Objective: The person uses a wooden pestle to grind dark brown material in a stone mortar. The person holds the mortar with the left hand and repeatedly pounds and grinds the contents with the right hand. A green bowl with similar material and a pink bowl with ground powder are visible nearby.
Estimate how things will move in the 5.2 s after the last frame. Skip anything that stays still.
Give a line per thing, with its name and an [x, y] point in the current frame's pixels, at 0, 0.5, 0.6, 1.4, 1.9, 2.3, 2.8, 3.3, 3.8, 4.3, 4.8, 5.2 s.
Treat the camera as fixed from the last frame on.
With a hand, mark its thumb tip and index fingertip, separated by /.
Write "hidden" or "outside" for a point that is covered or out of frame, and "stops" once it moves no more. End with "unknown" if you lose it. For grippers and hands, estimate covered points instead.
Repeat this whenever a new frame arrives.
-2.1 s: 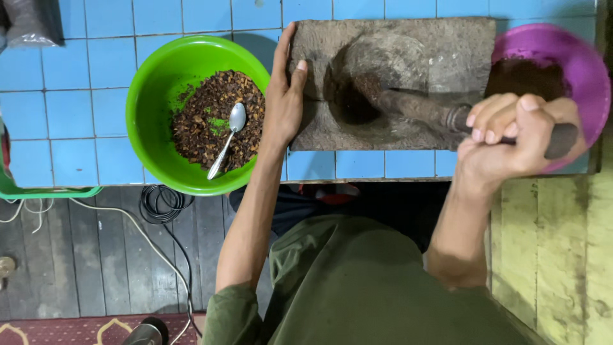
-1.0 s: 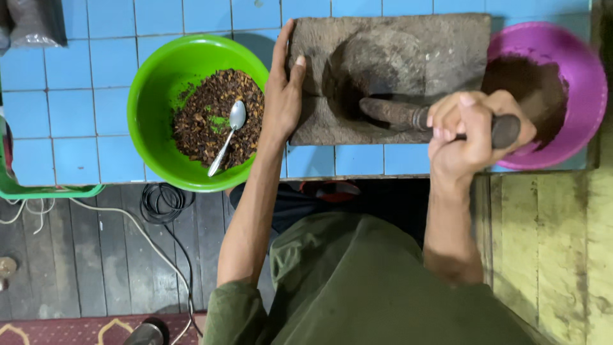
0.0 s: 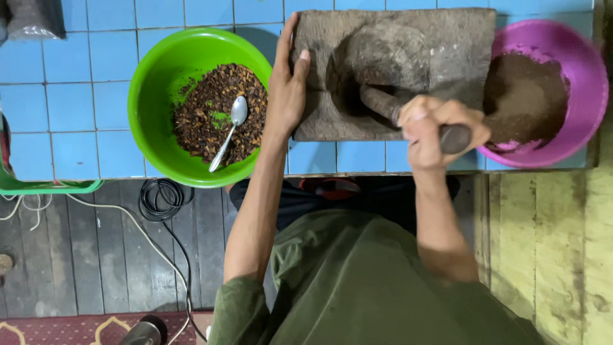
dark wooden pestle: [402, 113] [424, 108] [429, 109] [431, 116] [424, 103] [455, 105] [448, 94] [429, 108] [417, 100] [410, 116] [415, 136] [413, 111]
right hand: [420, 117]/[431, 134] [467, 96]/[464, 118] [479, 96]/[473, 121] [474, 105]/[470, 128] [463, 86]/[461, 114] [518, 85]/[508, 116] [510, 68]/[500, 102] [475, 98]/[474, 117] [451, 88]/[448, 107] [431, 117]/[451, 135] [443, 137]/[455, 157] [442, 102]/[445, 129]

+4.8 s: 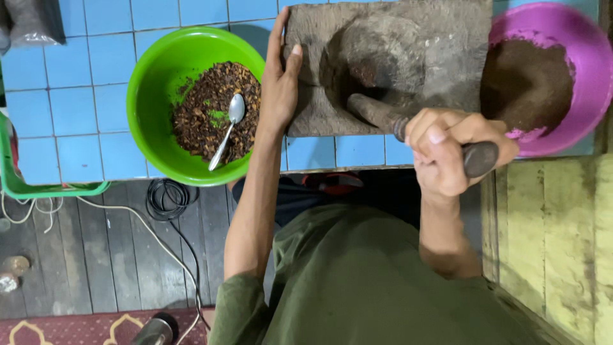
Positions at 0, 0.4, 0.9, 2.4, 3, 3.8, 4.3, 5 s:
dark wooden pestle: [404, 127] [404, 103] [392, 104] [430, 107] [425, 96] [429, 100] [419, 103] [409, 120]
right hand: [432, 128]/[445, 148] [433, 92]/[437, 119] [411, 104]/[414, 126] [475, 89]/[468, 113] [471, 75]/[467, 96] [471, 81]/[466, 111] [459, 85]/[459, 105] [437, 109]/[453, 131]

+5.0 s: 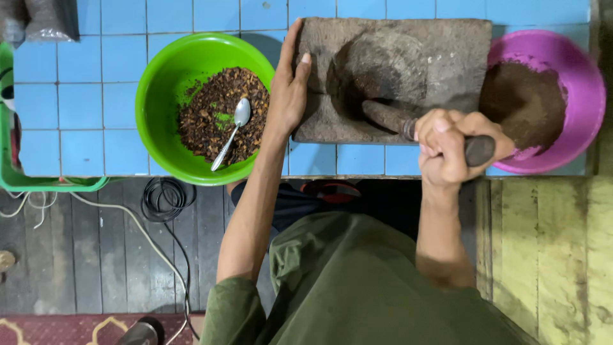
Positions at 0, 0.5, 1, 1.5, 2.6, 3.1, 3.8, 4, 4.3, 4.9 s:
dark wooden pestle: [412, 128] [403, 117] [393, 106] [447, 128] [408, 128] [416, 120] [434, 119] [449, 119] [425, 115] [423, 105]
right hand: [438, 120]/[453, 140] [427, 112]/[435, 137] [412, 107]/[412, 126] [506, 117]/[498, 139] [433, 125]/[442, 151] [454, 117]/[456, 132] [480, 107]/[474, 128] [507, 103]/[492, 137] [473, 102]/[465, 127] [465, 95]/[464, 111]

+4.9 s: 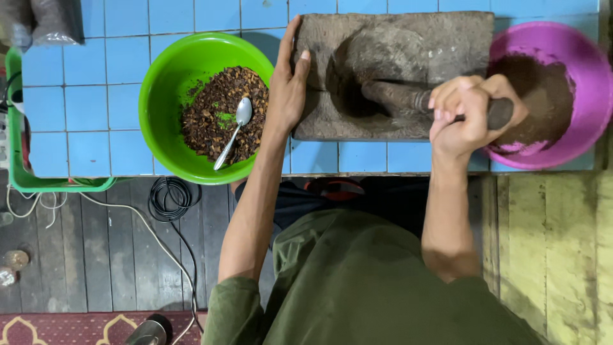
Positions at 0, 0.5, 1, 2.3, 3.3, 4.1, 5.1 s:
dark wooden pestle: [422, 101] [408, 110] [422, 118] [384, 120] [437, 115] [456, 112] [428, 101]
right hand: [465, 90]/[464, 106] [440, 102]/[442, 126] [451, 109]/[463, 118] [391, 123]/[393, 154] [508, 106]/[487, 125] [541, 106]/[509, 126] [497, 79]/[478, 102]

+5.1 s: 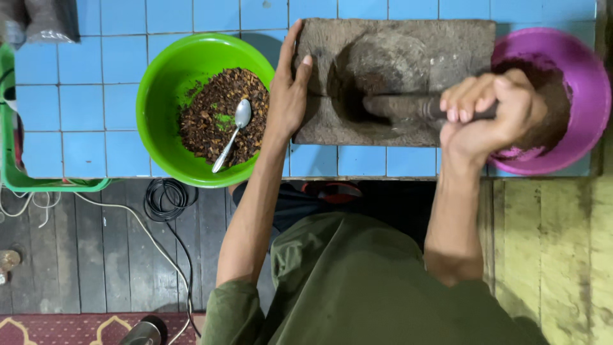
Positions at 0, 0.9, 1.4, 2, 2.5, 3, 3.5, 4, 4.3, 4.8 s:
dark wooden pestle: [431, 107] [436, 128] [415, 129] [406, 132] [414, 116] [419, 117] [428, 112] [448, 122] [426, 107] [405, 114]
right hand: [501, 88]/[482, 110] [496, 127]/[482, 143] [443, 140]/[450, 154] [431, 144]/[436, 157] [459, 116]/[452, 128] [469, 117]/[456, 134] [486, 113]/[468, 131] [524, 120]/[495, 141] [488, 105]/[466, 123] [434, 117]/[436, 133]

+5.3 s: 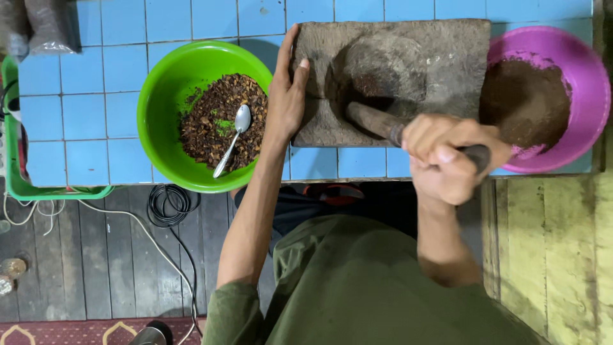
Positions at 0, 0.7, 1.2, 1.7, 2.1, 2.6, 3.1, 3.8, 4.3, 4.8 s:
dark wooden pestle: [400, 133] [425, 128] [419, 127] [418, 128] [419, 112] [431, 109] [449, 100] [414, 118] [397, 141] [411, 139]
right hand: [434, 150]/[438, 155] [477, 132]/[469, 142] [461, 137]/[465, 149] [458, 138]/[457, 151] [467, 109]/[461, 124] [503, 98]/[480, 115] [531, 89]/[503, 112] [462, 114]/[451, 135] [429, 167]/[430, 178] [447, 152]/[450, 165]

